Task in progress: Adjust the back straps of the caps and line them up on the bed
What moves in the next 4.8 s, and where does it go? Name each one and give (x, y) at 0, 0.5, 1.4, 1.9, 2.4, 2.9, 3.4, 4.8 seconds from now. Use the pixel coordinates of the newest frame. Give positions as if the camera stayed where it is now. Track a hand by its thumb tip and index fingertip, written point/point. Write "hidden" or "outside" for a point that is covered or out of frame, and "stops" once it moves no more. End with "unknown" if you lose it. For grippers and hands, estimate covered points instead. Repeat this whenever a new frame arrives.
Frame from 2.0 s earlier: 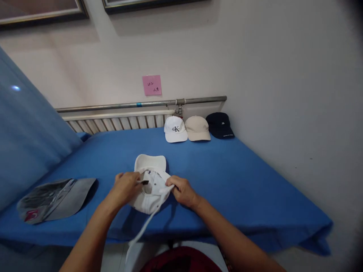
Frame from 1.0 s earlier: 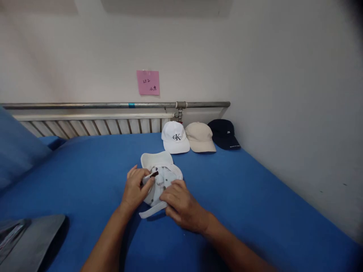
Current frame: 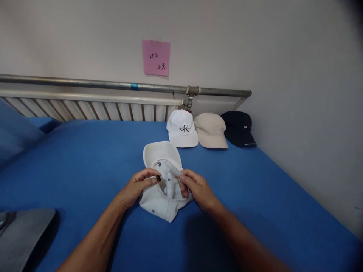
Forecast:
left hand: (158, 179)/(159, 175) (158, 180)/(159, 173) (160, 185)/(161, 181) (159, 184)/(161, 181) (160, 185)/(162, 182) (159, 185)/(158, 184) (160, 184)/(159, 183) (159, 192)/(160, 189)
right hand: (178, 175)/(177, 180) (182, 174)/(181, 176) (171, 184)/(173, 185) (171, 186)/(172, 187) (169, 186)/(171, 187) (165, 189)/(171, 191) (164, 188)/(170, 192) (170, 186)/(168, 185)

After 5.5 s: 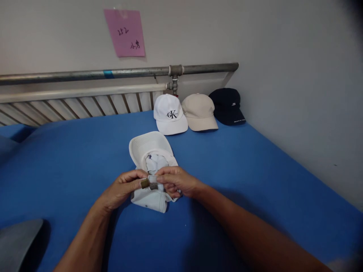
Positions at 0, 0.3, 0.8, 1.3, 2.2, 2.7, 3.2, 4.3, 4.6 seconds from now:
left hand: (146, 180)/(148, 182) (147, 180)/(148, 183) (147, 179)/(148, 183) (147, 178)/(149, 181) (147, 176)/(145, 176) (146, 176)/(145, 175) (145, 175)/(144, 175) (146, 180)/(145, 178) (148, 182)/(147, 178)

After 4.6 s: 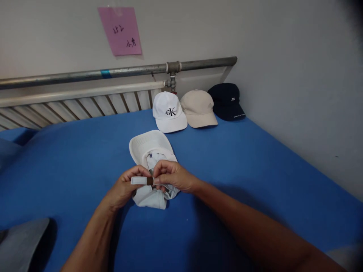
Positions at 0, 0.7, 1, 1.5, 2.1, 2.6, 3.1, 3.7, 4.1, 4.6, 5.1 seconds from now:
white cap with navy polo player logo: (154, 168) (153, 171) (151, 173) (150, 174) (150, 174) (150, 175) (151, 175) (151, 175) (150, 177) (149, 177) (147, 186)
left hand: (149, 180)/(148, 176) (144, 176)/(151, 172) (142, 180)/(147, 174) (148, 183)/(144, 189) (147, 186)/(138, 194) (147, 183)/(137, 191) (146, 191)/(134, 197) (145, 192)/(135, 198) (144, 189)/(133, 196) (144, 185)/(136, 190) (135, 191)/(137, 190)
right hand: (154, 181)/(156, 176) (159, 175)/(161, 172) (159, 177)/(160, 175) (152, 186)/(155, 180) (155, 193)/(155, 187) (154, 194)/(155, 184) (151, 199)/(158, 198) (151, 196)/(160, 196) (149, 195)/(160, 196) (151, 187)/(158, 191) (156, 181)/(160, 187)

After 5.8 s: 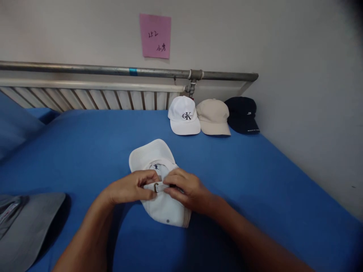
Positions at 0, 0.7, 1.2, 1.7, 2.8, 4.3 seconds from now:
white cap with navy polo player logo: (161, 183) (160, 181) (160, 180) (160, 181) (160, 180) (169, 181)
left hand: (157, 194)/(157, 188) (157, 178)/(162, 168) (160, 181)/(162, 168) (164, 183)/(165, 169) (165, 181)/(164, 169) (166, 183)/(167, 174)
right hand: (167, 189)/(163, 184) (172, 182)/(164, 180) (169, 186)/(165, 184) (169, 185)/(171, 187) (169, 183)/(167, 187) (180, 181)/(178, 182)

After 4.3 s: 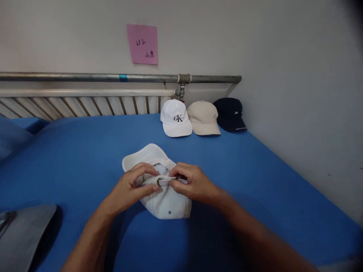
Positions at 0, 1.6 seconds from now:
white cap with navy polo player logo: (161, 183) outside
right hand: (171, 182)/(169, 183) (199, 206)/(181, 193)

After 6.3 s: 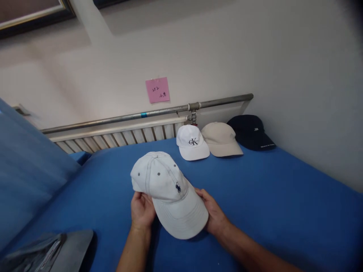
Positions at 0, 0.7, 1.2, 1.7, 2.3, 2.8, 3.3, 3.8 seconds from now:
white cap with navy polo player logo: (167, 193) (171, 209) (176, 212) (180, 213) (182, 214) (180, 211) (180, 211) (158, 190)
left hand: (142, 185)/(144, 176) (150, 189)/(156, 184) (156, 190)/(163, 188) (159, 189)/(163, 187) (164, 191)/(168, 188) (159, 189)/(165, 181) (157, 187)/(162, 180) (139, 182)/(143, 171)

